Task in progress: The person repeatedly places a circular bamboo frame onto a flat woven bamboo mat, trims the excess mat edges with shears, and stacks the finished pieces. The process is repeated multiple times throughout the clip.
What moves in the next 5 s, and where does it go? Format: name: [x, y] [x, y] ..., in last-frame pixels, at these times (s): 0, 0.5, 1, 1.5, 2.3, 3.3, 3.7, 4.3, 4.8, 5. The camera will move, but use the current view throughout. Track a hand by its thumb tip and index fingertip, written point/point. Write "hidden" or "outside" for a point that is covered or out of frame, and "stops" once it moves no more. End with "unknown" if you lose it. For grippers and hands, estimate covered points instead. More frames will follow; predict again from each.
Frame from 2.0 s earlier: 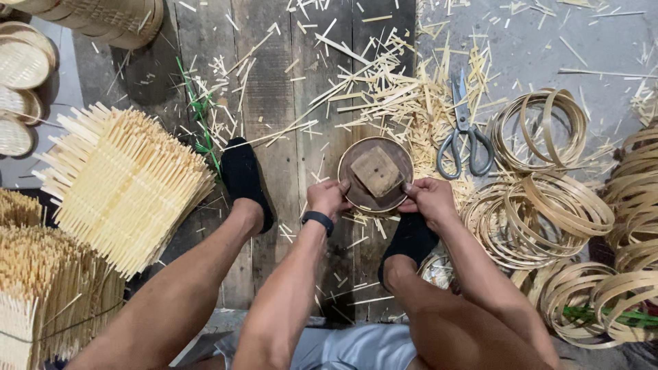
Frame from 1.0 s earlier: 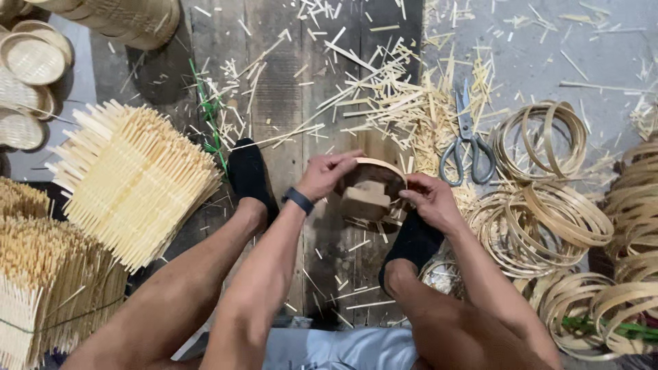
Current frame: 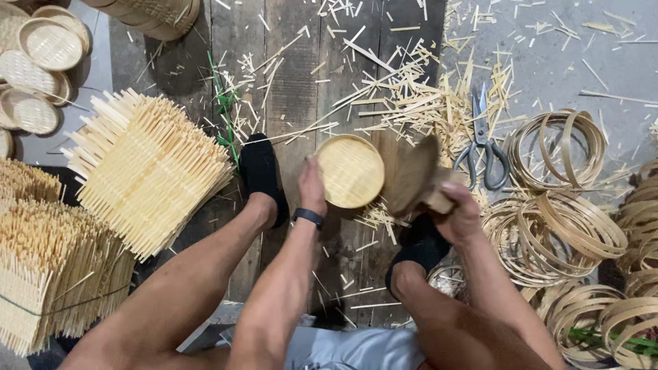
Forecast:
round woven bamboo tray: [347, 172] [357, 157] outside outside hidden hidden hidden outside stops
wooden disc mold with block handle: [419, 179] [442, 180] [466, 207] [462, 210] [418, 186] hidden hidden hidden hidden hidden
flat woven bamboo mat: [147, 175] [147, 175] [147, 175] [147, 175] [139, 173] [381, 176] [378, 173] [383, 194] stops
circular bamboo hoop: hidden hidden hidden hidden hidden hidden hidden [591, 209] [424, 219] [417, 195]
left hand: [313, 158]/[324, 157] [343, 198]/[352, 178] [118, 12]/outside [98, 10]/outside [167, 218]/[158, 203] [350, 190]/[335, 169] [342, 176]/[334, 166] [365, 145]/[355, 122] [361, 154]/[387, 168] [344, 174]/[369, 171]
right hand: [442, 185]/[427, 172] [471, 190]/[455, 178] [492, 214]/[482, 206] [458, 183]/[445, 175] [452, 187]/[445, 185] [415, 182]/[419, 173] [457, 165]/[465, 157] [627, 177]/[610, 180] [514, 173]/[486, 168] [485, 168]/[487, 145]

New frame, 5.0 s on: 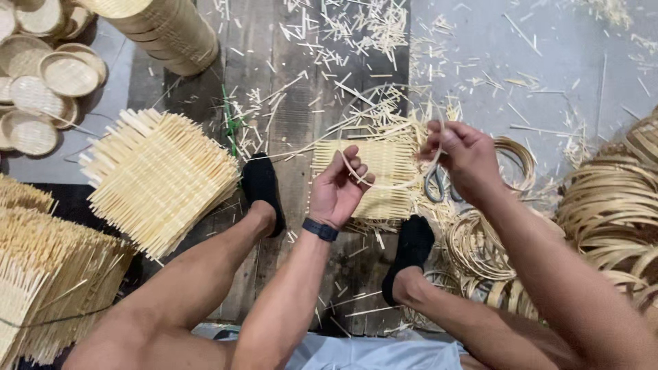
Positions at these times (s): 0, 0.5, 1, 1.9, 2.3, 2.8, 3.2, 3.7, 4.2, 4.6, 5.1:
flat woven bamboo mat: [372, 179] [372, 179] [372, 179] [372, 179] [372, 179] [372, 179] [372, 179] [372, 179] [368, 157] stops
circular bamboo hoop: [391, 159] [368, 204] [386, 193] [356, 167] [354, 178] [351, 177] [354, 176] [353, 181] [361, 171] stops
left hand: [335, 148]/[354, 145] [353, 113]/[352, 147] [348, 121]/[361, 151] [318, 130]/[319, 144] [320, 170]/[317, 167] [319, 174]/[314, 169] [321, 174]/[316, 169] [322, 172]/[317, 167] [360, 142]/[362, 135] [360, 144]/[361, 139] [356, 137]/[356, 139]
right hand: [435, 132]/[434, 120] [368, 168]/[371, 157] [386, 141]/[388, 131] [403, 146]/[394, 155] [387, 172]/[391, 167] [384, 172]/[388, 168] [386, 173]/[391, 170] [385, 180]/[388, 178] [340, 206]/[350, 161] [344, 208]/[348, 170] [348, 198]/[350, 165]

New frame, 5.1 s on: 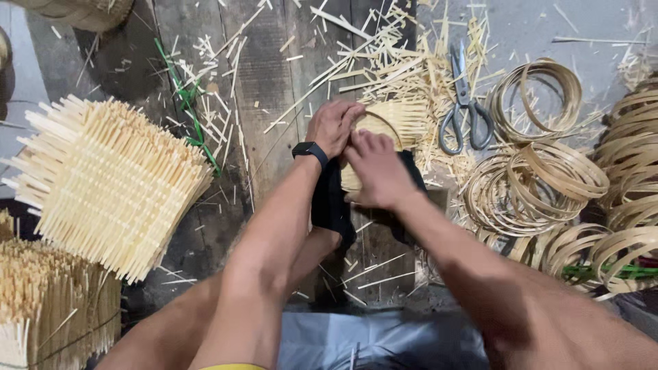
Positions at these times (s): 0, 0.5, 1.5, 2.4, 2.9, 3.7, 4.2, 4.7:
wooden disc mold with block handle: [436, 199] [405, 182] [343, 148] [353, 146] [363, 150] [359, 150] [359, 156] [354, 153]
flat woven bamboo mat: [372, 140] [360, 151] [354, 153] [358, 149] [371, 149] [367, 151] stops
metal shears: [464, 104] [464, 104] [448, 114] [422, 168] [430, 148] [430, 140] [425, 137] [417, 136]
left hand: [359, 108]/[359, 109] [355, 110]/[351, 113] [369, 166]/[327, 126] [375, 169]/[354, 124] [382, 171]/[357, 123] [381, 172]/[350, 123] [368, 179]/[368, 127] [384, 172]/[365, 127]
right hand: [354, 183]/[353, 143] [372, 112]/[367, 116] [439, 155]/[461, 136] [403, 190]/[417, 193] [436, 159]/[450, 152] [439, 149]/[454, 140] [428, 157]/[450, 141] [426, 155]/[446, 138]

